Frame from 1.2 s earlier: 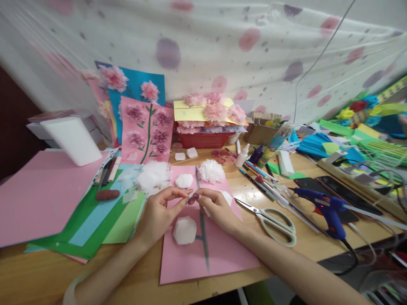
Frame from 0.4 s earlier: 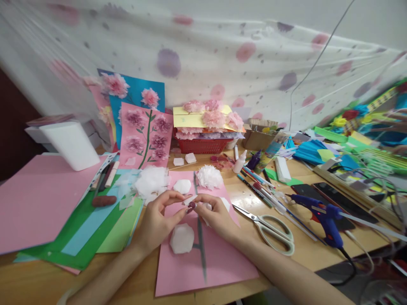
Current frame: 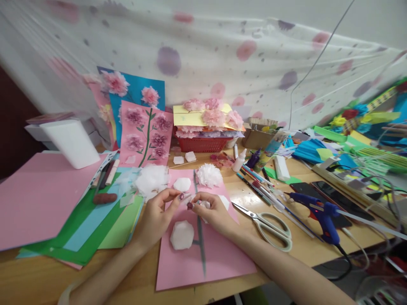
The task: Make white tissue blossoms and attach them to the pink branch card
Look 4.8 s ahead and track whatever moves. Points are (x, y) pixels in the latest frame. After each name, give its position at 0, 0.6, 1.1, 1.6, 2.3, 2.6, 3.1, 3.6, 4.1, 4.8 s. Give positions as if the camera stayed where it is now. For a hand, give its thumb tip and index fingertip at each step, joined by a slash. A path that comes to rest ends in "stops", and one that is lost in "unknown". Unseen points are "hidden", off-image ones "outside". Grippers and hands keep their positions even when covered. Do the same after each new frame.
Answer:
thin white tissue square: (186, 200) (184, 197) (156, 177) hidden hidden hidden hidden hidden hidden hidden
left hand: (181, 197)/(182, 197) (178, 193)/(180, 192) (154, 173)/(153, 172) (195, 207)/(199, 203) (194, 210)/(194, 212) (196, 213)/(197, 206) (186, 208)/(188, 213) (184, 201)/(180, 193) (183, 202)/(176, 207) (187, 210)/(180, 215)
right hand: (189, 205)/(190, 208) (193, 204)/(192, 205) (192, 198)/(192, 201) (204, 179)/(194, 188) (196, 188)/(189, 191) (196, 190)/(189, 193) (197, 187)/(191, 189) (191, 200)/(194, 200) (194, 197)/(199, 201) (188, 209)/(189, 211)

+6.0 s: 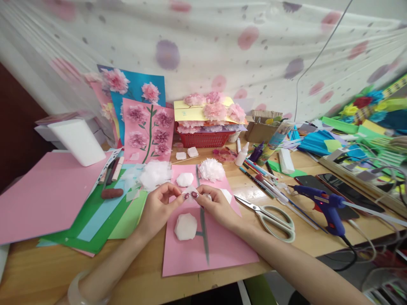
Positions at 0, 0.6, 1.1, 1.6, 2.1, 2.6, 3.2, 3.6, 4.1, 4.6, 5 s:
left hand: (185, 195)/(180, 197) (186, 196)/(180, 197) (184, 195)/(183, 195) (184, 198)/(183, 203) (185, 200)/(184, 204) (183, 195)/(187, 196) (160, 171)/(159, 173) (180, 188)/(185, 184) (181, 193)/(186, 198) (155, 177)/(158, 180) (188, 202)/(190, 189)

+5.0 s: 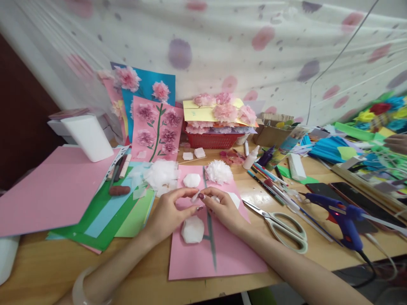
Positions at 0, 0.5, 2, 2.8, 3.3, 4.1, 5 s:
thin white tissue square: (196, 197) (197, 197) (183, 184) hidden hidden hidden hidden
left hand: (197, 205)/(198, 191) (190, 198)/(190, 199) (181, 182)/(179, 184) (210, 200)/(211, 203) (205, 203)/(208, 190) (203, 201)/(203, 195) (198, 196)/(199, 192)
right hand: (200, 195)/(198, 199) (201, 195)/(198, 199) (202, 193)/(199, 195) (213, 176)/(208, 185) (209, 180)/(201, 187) (206, 187)/(195, 186) (206, 187)/(194, 190)

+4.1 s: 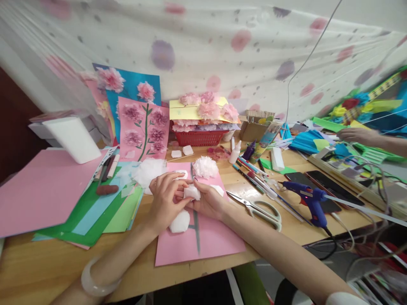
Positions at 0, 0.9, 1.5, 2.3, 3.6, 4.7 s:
layered white tissue square: hidden (187, 187) (184, 183) (193, 202) (183, 192) (182, 196)
left hand: (188, 194)/(187, 188) (183, 189)/(184, 185) (182, 183)/(182, 185) (198, 203)/(185, 203) (181, 190)/(187, 190) (181, 191)/(178, 191)
right hand: (191, 181)/(181, 181) (191, 181)/(179, 184) (190, 182)/(187, 182) (195, 180)/(186, 189) (185, 188)/(184, 191) (186, 181)/(175, 195)

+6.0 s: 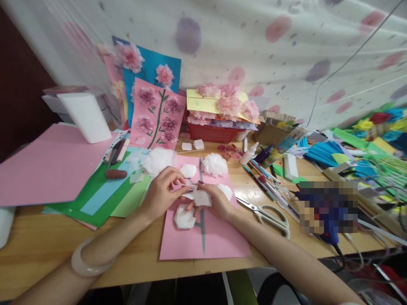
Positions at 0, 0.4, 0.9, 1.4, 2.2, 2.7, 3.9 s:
layered white tissue square: (190, 191) (191, 192) (195, 191) (192, 183) (203, 180) (197, 177) (191, 203)
left hand: (190, 186)/(185, 185) (187, 186)/(185, 189) (191, 190)/(189, 193) (194, 177)/(188, 171) (207, 181)/(197, 183) (198, 180)/(191, 183) (190, 203)/(185, 214)
right hand: (197, 183)/(186, 193) (197, 182)/(185, 193) (195, 185)/(192, 190) (202, 191)/(196, 183) (204, 185)/(206, 190) (201, 181)/(202, 188) (192, 205)/(195, 216)

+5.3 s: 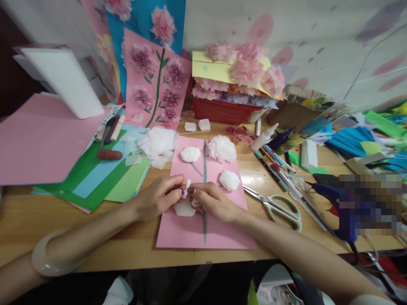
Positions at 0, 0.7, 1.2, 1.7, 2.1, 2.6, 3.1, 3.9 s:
small stack of white tissue squares: (195, 202) (195, 192) (196, 190) hidden hidden hidden hidden hidden
layered white tissue square: (187, 187) (188, 178) (190, 176) (190, 175) (190, 179) (192, 176) (192, 179) (191, 175)
left hand: (184, 192)/(178, 197) (183, 186)/(177, 190) (183, 186)/(180, 191) (185, 183)/(182, 191) (189, 179)/(183, 188) (189, 179)/(183, 186) (188, 188)/(182, 191) (190, 175)/(183, 174)
right hand: (191, 191)/(197, 204) (190, 181)/(195, 194) (192, 178)/(192, 191) (192, 177)/(197, 190) (194, 178)/(193, 191) (195, 180)/(194, 188) (198, 184)/(196, 189) (199, 183)/(198, 188)

